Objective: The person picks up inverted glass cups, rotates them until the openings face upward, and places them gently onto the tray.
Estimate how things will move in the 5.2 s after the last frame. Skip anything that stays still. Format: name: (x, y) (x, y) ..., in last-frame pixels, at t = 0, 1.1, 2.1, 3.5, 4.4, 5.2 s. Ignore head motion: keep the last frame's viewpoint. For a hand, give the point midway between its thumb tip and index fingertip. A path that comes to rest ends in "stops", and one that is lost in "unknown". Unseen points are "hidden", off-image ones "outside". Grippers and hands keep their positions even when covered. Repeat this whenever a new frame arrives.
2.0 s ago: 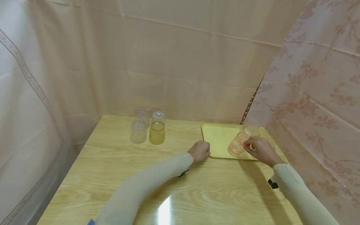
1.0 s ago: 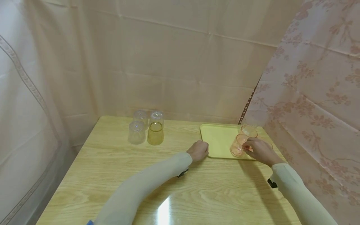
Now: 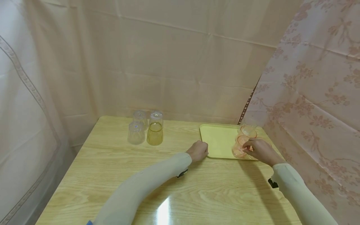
left hand: (207, 153) (197, 149) (193, 149) (159, 132) (161, 128) (162, 129)
right hand: (243, 149) (217, 155) (212, 156) stops

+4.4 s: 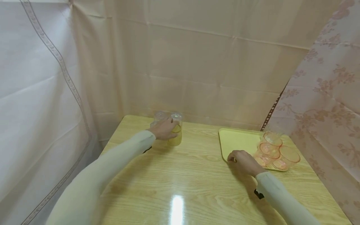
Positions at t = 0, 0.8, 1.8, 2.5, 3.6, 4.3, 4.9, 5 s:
yellow glass cup: (175, 136) (175, 136) (177, 136) (184, 137) (189, 142) (192, 144) (200, 146) (201, 146)
left hand: (179, 129) (180, 129) (181, 129) (185, 130) (188, 136) (190, 140) (195, 144) (195, 144)
right hand: (229, 162) (229, 162) (229, 162) (229, 163) (229, 163) (224, 157) (217, 150) (216, 150)

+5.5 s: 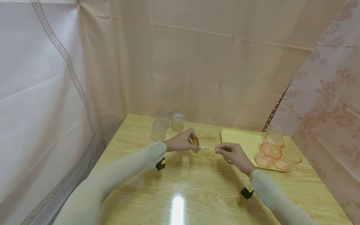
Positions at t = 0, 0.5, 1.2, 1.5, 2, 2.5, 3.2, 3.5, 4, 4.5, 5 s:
yellow glass cup: (206, 144) (211, 143) (225, 139) (230, 136) (239, 133) (240, 133) (242, 131) (243, 131) (247, 130) (252, 131) (252, 132)
left hand: (199, 144) (197, 143) (206, 148) (212, 150) (219, 153) (220, 153) (221, 152) (224, 153) (225, 155) stops
right hand: (217, 150) (220, 147) (232, 143) (237, 141) (245, 139) (246, 138) (248, 136) (248, 135) (251, 134) (256, 134) (258, 135)

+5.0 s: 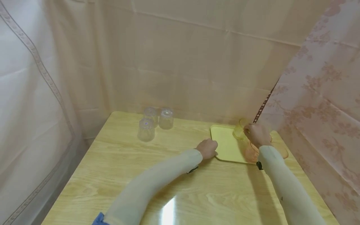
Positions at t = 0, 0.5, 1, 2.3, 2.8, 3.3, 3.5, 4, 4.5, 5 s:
left hand: (216, 153) (216, 153) (216, 153) (216, 153) (216, 154) (214, 154) (212, 154) (204, 148) (186, 137) (170, 130)
right hand: (247, 132) (248, 130) (249, 130) (232, 138) (226, 150) (221, 158) stops

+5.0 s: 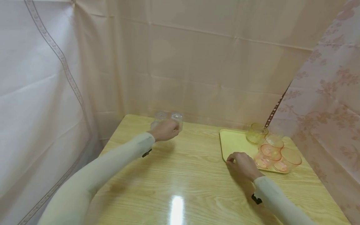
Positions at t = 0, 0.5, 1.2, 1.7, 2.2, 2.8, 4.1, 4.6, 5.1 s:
clear glass cup: (155, 127) (155, 127) (155, 127) (158, 129) (157, 128) (158, 130) (169, 137) (175, 139) (182, 142)
left hand: (179, 132) (170, 128) (163, 127) (162, 128) (162, 129) (162, 130) (172, 132) (177, 135) (182, 138)

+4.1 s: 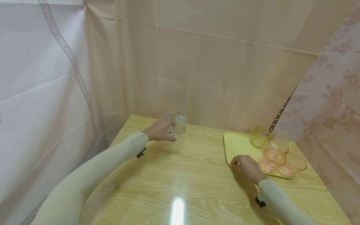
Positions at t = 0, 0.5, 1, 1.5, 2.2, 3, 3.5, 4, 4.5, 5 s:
clear glass cup: (175, 138) (180, 141) (187, 144) (193, 146) (202, 148) (210, 151) (211, 150) (217, 146) (221, 144) (226, 142)
left hand: (177, 133) (182, 136) (186, 139) (193, 142) (200, 146) (207, 149) (207, 148) (206, 146) (208, 154) (215, 158)
right hand: (231, 166) (232, 166) (231, 166) (231, 166) (230, 164) (220, 154) (223, 153) (227, 149) (230, 146) (234, 145)

